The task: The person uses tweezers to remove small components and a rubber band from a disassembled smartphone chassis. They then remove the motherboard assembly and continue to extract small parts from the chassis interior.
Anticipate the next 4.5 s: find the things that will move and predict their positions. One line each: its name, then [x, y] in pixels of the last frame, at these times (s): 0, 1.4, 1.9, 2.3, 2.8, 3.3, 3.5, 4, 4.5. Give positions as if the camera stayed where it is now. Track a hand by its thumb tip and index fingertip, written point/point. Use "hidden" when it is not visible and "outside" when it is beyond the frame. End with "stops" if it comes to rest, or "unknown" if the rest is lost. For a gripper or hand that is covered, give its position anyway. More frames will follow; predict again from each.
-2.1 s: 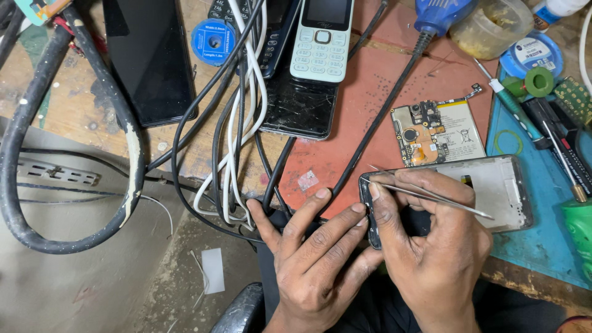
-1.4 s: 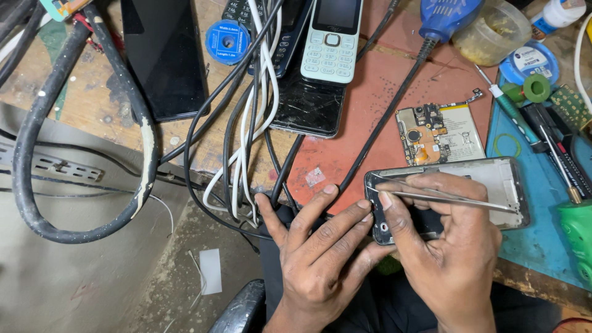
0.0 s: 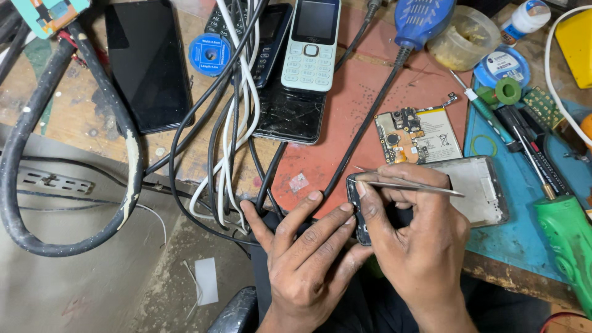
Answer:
black and silver smartphone chassis: [428, 200] [423, 201] [423, 205] [426, 213] [428, 210] stops
curved metal tweezers: [409, 186] [414, 190] [430, 197] [438, 219] [427, 227] [448, 227] [454, 225] [489, 213] [467, 227]
left hand: [368, 249]/[352, 223] [367, 251]/[348, 222] [384, 262]/[328, 185] [396, 270]/[353, 228] [394, 272]/[359, 242] [397, 268]/[360, 247] [396, 268]/[361, 243] [400, 273]/[365, 243] [397, 273]/[366, 245]
right hand: [368, 193]/[396, 173] [373, 195]/[402, 178] [379, 212]/[417, 173] [386, 216]/[420, 193] [375, 220]/[407, 201] [390, 215]/[429, 199] [389, 214]/[429, 196] [419, 203]/[465, 194] [406, 209]/[452, 201]

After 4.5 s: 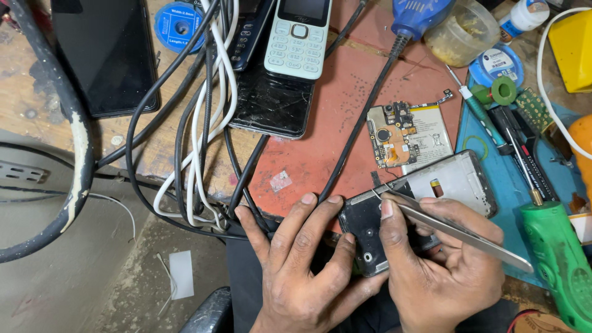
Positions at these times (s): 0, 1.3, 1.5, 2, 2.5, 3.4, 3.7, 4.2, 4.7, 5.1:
black and silver smartphone chassis: [418, 213] [419, 213] [420, 212] [419, 212] [417, 214] [398, 237] [371, 249] [357, 297] [357, 297] [360, 303]
curved metal tweezers: [455, 232] [427, 241] [427, 242] [497, 216] [491, 216] [528, 297] [484, 330] [473, 301] [462, 305] [453, 293]
left hand: [381, 277]/[350, 247] [377, 272]/[346, 243] [379, 267]/[347, 246] [384, 279]/[344, 248] [381, 277]/[343, 245] [383, 290]/[325, 169] [325, 229]/[363, 186] [330, 267]/[343, 255] [336, 289]/[338, 255] [347, 301]/[339, 263]
right hand: [394, 210]/[442, 204] [367, 224]/[410, 206] [367, 226]/[410, 208] [425, 200]/[471, 194] [408, 194]/[454, 191] [487, 296]/[508, 289] outside/[468, 306] [411, 280]/[454, 260] [400, 283]/[438, 264] [407, 264]/[454, 258]

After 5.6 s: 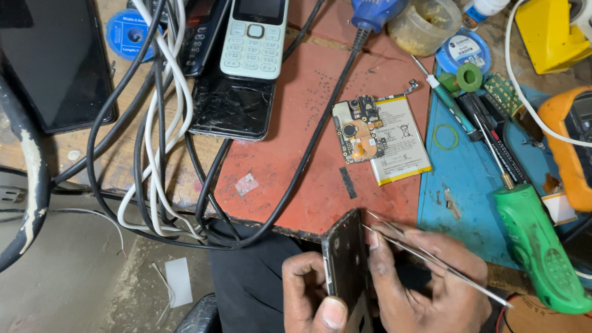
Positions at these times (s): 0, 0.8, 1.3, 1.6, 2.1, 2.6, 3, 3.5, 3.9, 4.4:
black and silver smartphone chassis: [350, 292] [347, 292] [346, 288] [347, 290] [375, 316] [375, 316] [404, 313] [360, 252] [277, 259] [278, 274]
curved metal tweezers: [437, 262] [437, 253] [433, 245] [423, 293] [512, 254] [531, 248] [490, 247] [490, 215] [438, 236] [449, 264]
left hand: [338, 299]/[327, 266] [326, 291]/[325, 263] [319, 277]/[332, 255] [320, 280]/[331, 255] [324, 272]/[377, 248] [333, 267]/[381, 268] [348, 295]/[373, 312] [208, 259]/[310, 209] [172, 203]/[285, 136] [248, 247]/[270, 218]
right hand: [390, 258]/[427, 251] [398, 248]/[426, 240] [382, 230]/[404, 215] [388, 267]/[421, 262] [445, 238]/[502, 226] [506, 239]/[499, 217] [474, 279]/[473, 241] [473, 232]/[483, 197] [416, 247]/[433, 210] [416, 243]/[417, 225]

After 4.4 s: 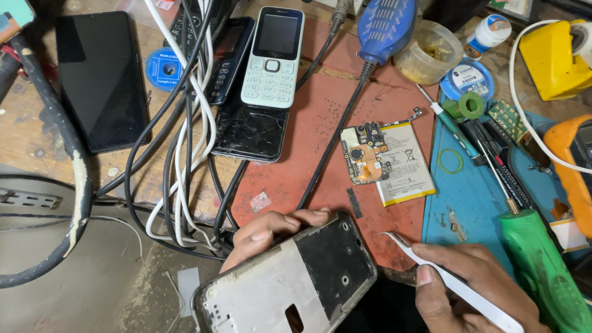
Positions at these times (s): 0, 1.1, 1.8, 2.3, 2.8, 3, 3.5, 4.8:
black and silver smartphone chassis: [287, 287] [301, 290] [292, 285] [288, 287] [287, 284] [290, 285] stops
curved metal tweezers: [455, 285] [414, 284] [417, 278] [405, 270] [411, 258] [418, 272] [415, 276] [408, 283]
left hand: [259, 260]/[281, 233] [281, 251]/[324, 236] [331, 274]/[277, 230] [322, 273]/[273, 228] [352, 278]/[274, 225] [337, 289]/[259, 226] [346, 292]/[269, 233] [352, 280]/[279, 219]
right hand: [423, 263]/[423, 245] [399, 290]/[393, 252] [391, 264]/[387, 239] [388, 284]/[386, 266] [399, 260]/[401, 238] [394, 261]/[392, 236] [392, 261]/[391, 236] [391, 267]/[390, 238]

